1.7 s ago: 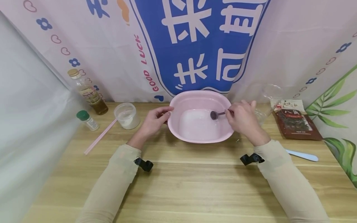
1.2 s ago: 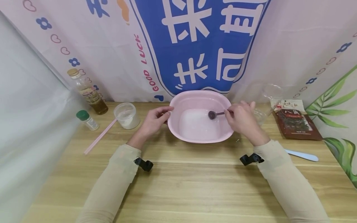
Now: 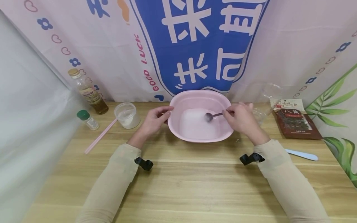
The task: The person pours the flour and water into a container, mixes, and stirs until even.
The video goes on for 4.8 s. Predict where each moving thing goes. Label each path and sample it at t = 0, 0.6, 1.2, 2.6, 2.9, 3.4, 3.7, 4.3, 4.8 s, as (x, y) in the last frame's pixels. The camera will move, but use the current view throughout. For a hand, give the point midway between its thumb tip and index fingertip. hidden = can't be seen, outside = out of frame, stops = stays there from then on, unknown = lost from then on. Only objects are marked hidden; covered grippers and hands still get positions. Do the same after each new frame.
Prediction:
dark brown spoon: (216, 115) (216, 113) (217, 114) (212, 112) (212, 110) (209, 109) (200, 111) (216, 111) (199, 115)
right hand: (219, 113) (219, 113) (219, 114) (215, 110) (215, 108) (211, 107) (203, 112) (216, 110) (203, 114)

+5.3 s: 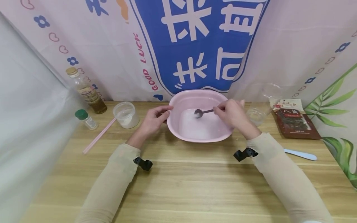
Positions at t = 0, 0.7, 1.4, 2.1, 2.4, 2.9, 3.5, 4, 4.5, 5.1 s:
dark brown spoon: (206, 111) (205, 119) (204, 125) (211, 122) (216, 119) (201, 125) (221, 121) (215, 127) (209, 121) (224, 122)
right hand: (209, 112) (210, 118) (211, 122) (219, 120) (222, 118) (208, 123) (227, 117) (219, 123) (216, 119) (227, 119)

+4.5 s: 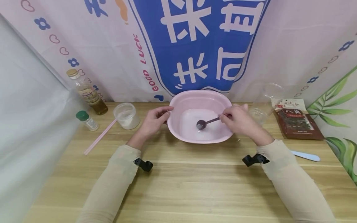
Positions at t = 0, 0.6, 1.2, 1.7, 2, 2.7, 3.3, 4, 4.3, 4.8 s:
dark brown spoon: (210, 121) (225, 123) (206, 130) (205, 121) (200, 117) (206, 119) (221, 126) (209, 116) (215, 113) (198, 122)
right hand: (217, 120) (228, 119) (211, 125) (210, 119) (206, 117) (211, 118) (225, 122) (215, 114) (219, 112) (203, 121)

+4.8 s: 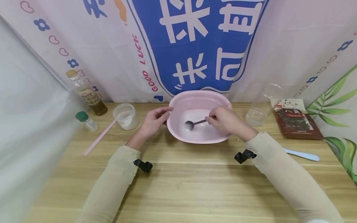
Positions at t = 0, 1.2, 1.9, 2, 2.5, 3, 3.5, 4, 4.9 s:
dark brown spoon: (197, 123) (198, 117) (222, 117) (221, 113) (199, 117) (220, 118) (198, 121) (220, 116) (218, 115)
right hand: (203, 121) (204, 118) (228, 116) (225, 114) (202, 117) (222, 118) (203, 121) (221, 114) (218, 113)

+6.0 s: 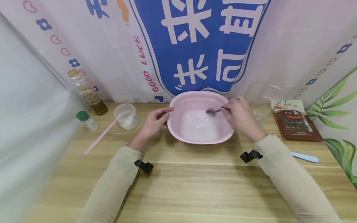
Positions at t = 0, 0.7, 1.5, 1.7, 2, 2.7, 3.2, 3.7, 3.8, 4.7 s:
dark brown spoon: (216, 111) (203, 126) (216, 124) (208, 130) (204, 122) (205, 126) (217, 118) (204, 122) (208, 118) (211, 117)
right hand: (216, 110) (206, 121) (219, 121) (213, 127) (209, 121) (210, 121) (219, 115) (209, 118) (213, 116) (215, 114)

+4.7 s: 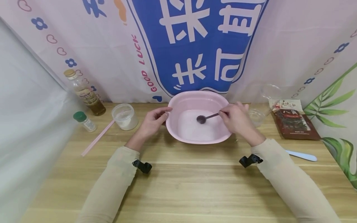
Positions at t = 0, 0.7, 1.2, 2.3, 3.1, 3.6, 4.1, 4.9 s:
dark brown spoon: (210, 117) (200, 122) (213, 125) (203, 119) (202, 117) (210, 112) (203, 128) (201, 117)
right hand: (214, 114) (206, 118) (217, 120) (209, 116) (208, 115) (212, 111) (209, 125) (205, 117)

